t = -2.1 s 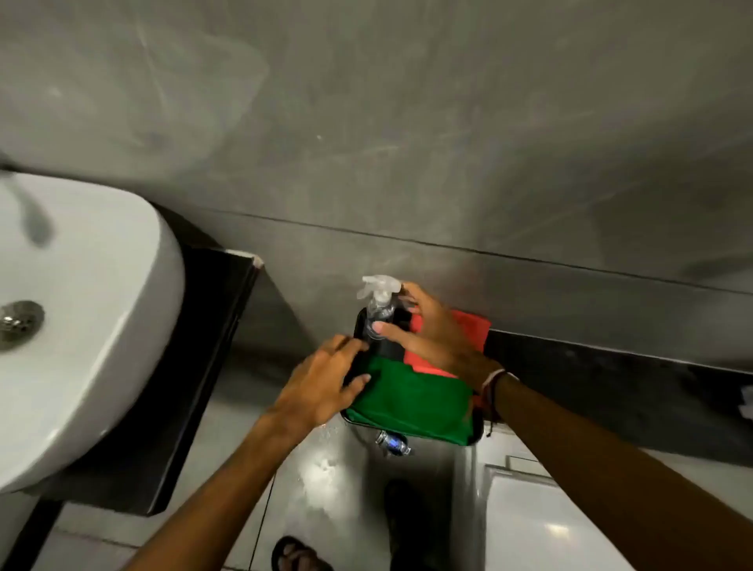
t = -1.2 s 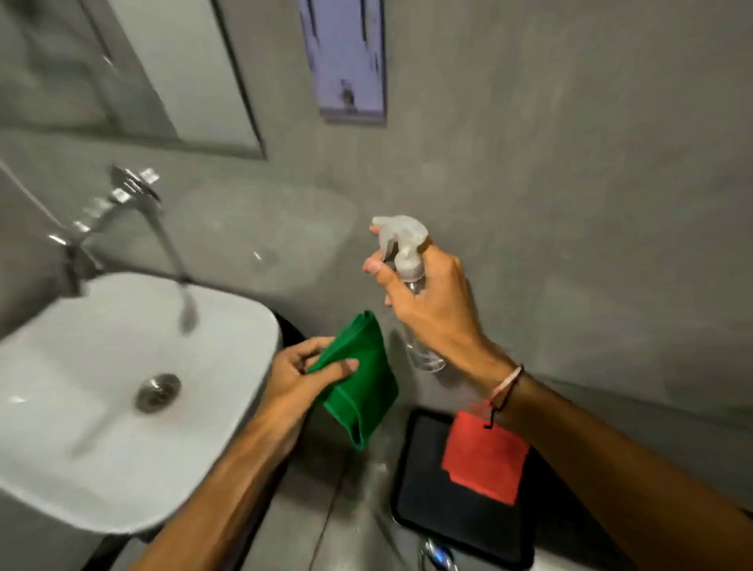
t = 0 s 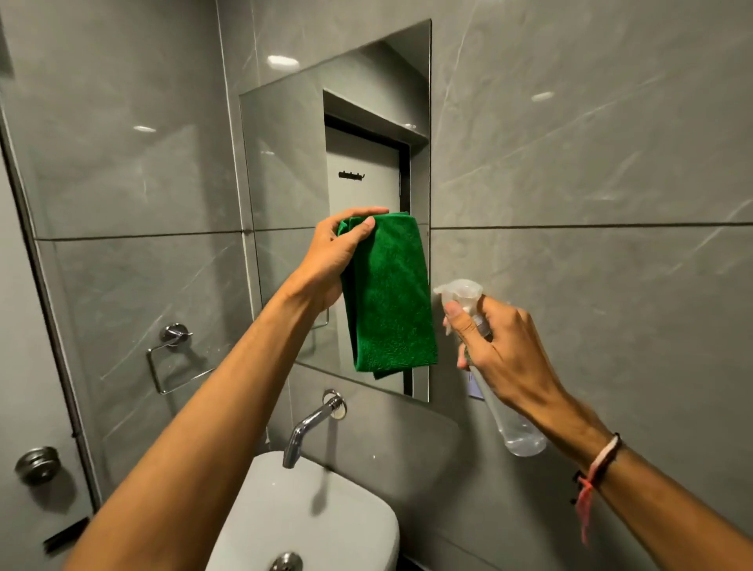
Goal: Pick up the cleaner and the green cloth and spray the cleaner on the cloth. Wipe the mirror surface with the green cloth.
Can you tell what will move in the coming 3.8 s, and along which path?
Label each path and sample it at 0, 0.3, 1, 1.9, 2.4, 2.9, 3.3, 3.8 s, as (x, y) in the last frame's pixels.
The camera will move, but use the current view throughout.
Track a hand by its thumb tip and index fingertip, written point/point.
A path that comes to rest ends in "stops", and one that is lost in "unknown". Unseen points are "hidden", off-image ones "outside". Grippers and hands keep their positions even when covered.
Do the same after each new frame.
clear spray bottle: (491, 371) (513, 440) outside hidden hidden hidden hidden hidden
green cloth: (389, 294) (412, 326) (427, 477) (411, 415) (380, 224) (314, 93) (415, 79) (303, 104)
left hand: (374, 224)/(385, 217) (398, 257)/(408, 248) (414, 413)/(423, 405) (401, 353)/(410, 341) (276, 126)/(345, 156) (230, 63)/(260, 59) (433, 64)/(426, 15) (292, 77)/(279, 57)
right hand: (449, 301)/(441, 319) (474, 372)/(461, 364) outside (473, 507)/(482, 498) (378, 126)/(374, 147) (434, 102)/(450, 77) (460, 115)/(465, 65) (437, 120)/(443, 68)

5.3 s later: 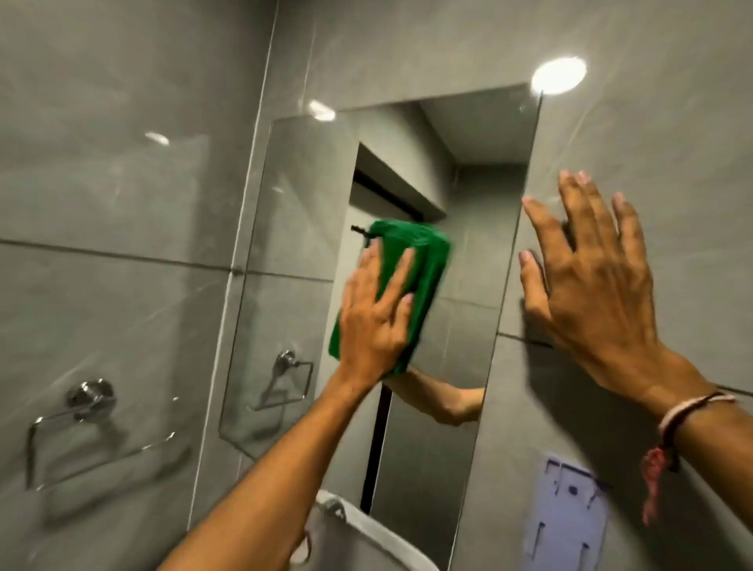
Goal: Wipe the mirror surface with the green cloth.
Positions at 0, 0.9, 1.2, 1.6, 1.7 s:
green cloth: (400, 292) (470, 294) (380, 473) (510, 468) (516, 448)
left hand: (408, 295)/(402, 251) (490, 304)/(477, 256) (389, 473)/(359, 439) (534, 483)/(501, 421) (552, 476)/(512, 407)
right hand: (527, 251)/(539, 189) (601, 262)/(617, 192) (564, 366)/(569, 305) (533, 447)/(533, 386) (536, 430)/(539, 371)

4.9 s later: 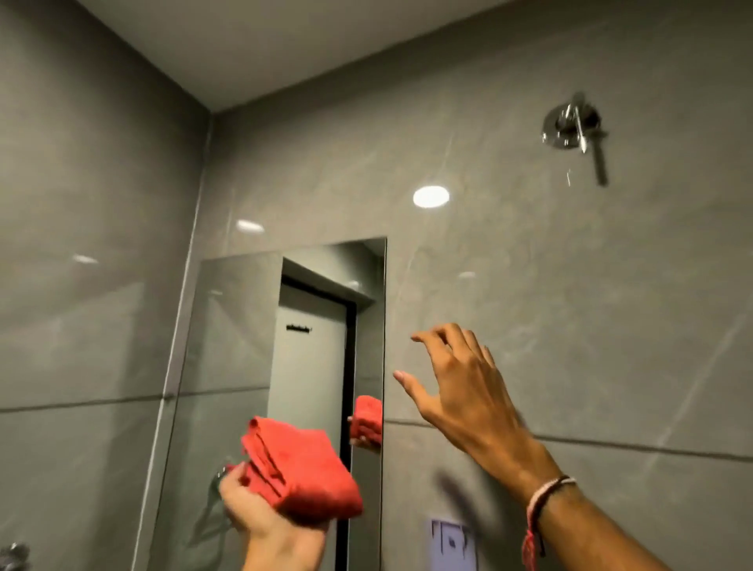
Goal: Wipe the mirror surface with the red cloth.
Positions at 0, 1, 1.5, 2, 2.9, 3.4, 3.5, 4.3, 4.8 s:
red cloth: (301, 469) (256, 260) (194, 348) (179, 549) (326, 358) outside (275, 542) outside outside
left hand: (303, 450)/(327, 427) (255, 261)/(240, 242) (191, 349)/(168, 344) (178, 539)/(159, 554) (331, 377)/(315, 340) outside (285, 543)/(254, 537) outside outside/(348, 558)
right hand: (395, 373)/(411, 338) (391, 310)/(398, 269) (394, 304)/(396, 263) (386, 307)/(391, 268) (410, 351)/(413, 306) (384, 395)/(391, 348) (387, 392)/(392, 347) (410, 383)/(402, 343) (389, 459)/(380, 455)

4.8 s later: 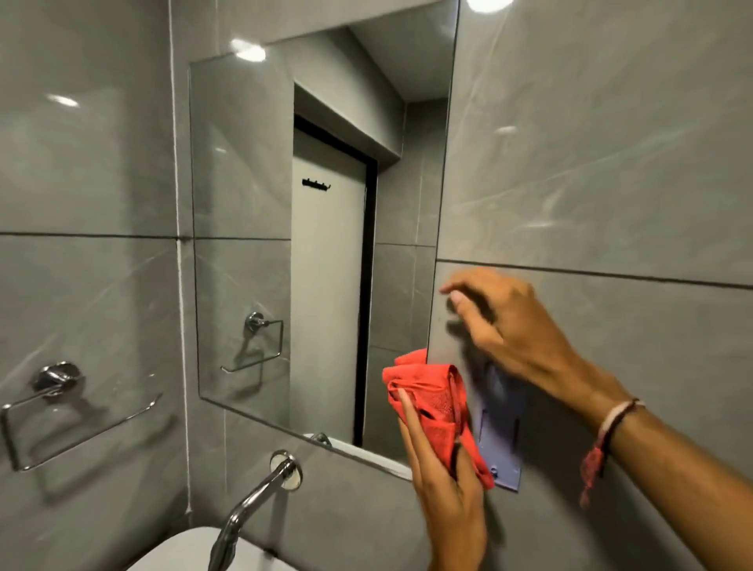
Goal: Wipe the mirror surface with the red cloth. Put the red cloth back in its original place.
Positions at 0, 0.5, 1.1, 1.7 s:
red cloth: (438, 414) (600, 303) (726, 546) outside
left hand: (455, 438)/(401, 389) (625, 369)/(574, 225) (681, 547)/(673, 518) outside
right hand: (452, 297)/(439, 294) (601, 336)/(593, 286) outside outside

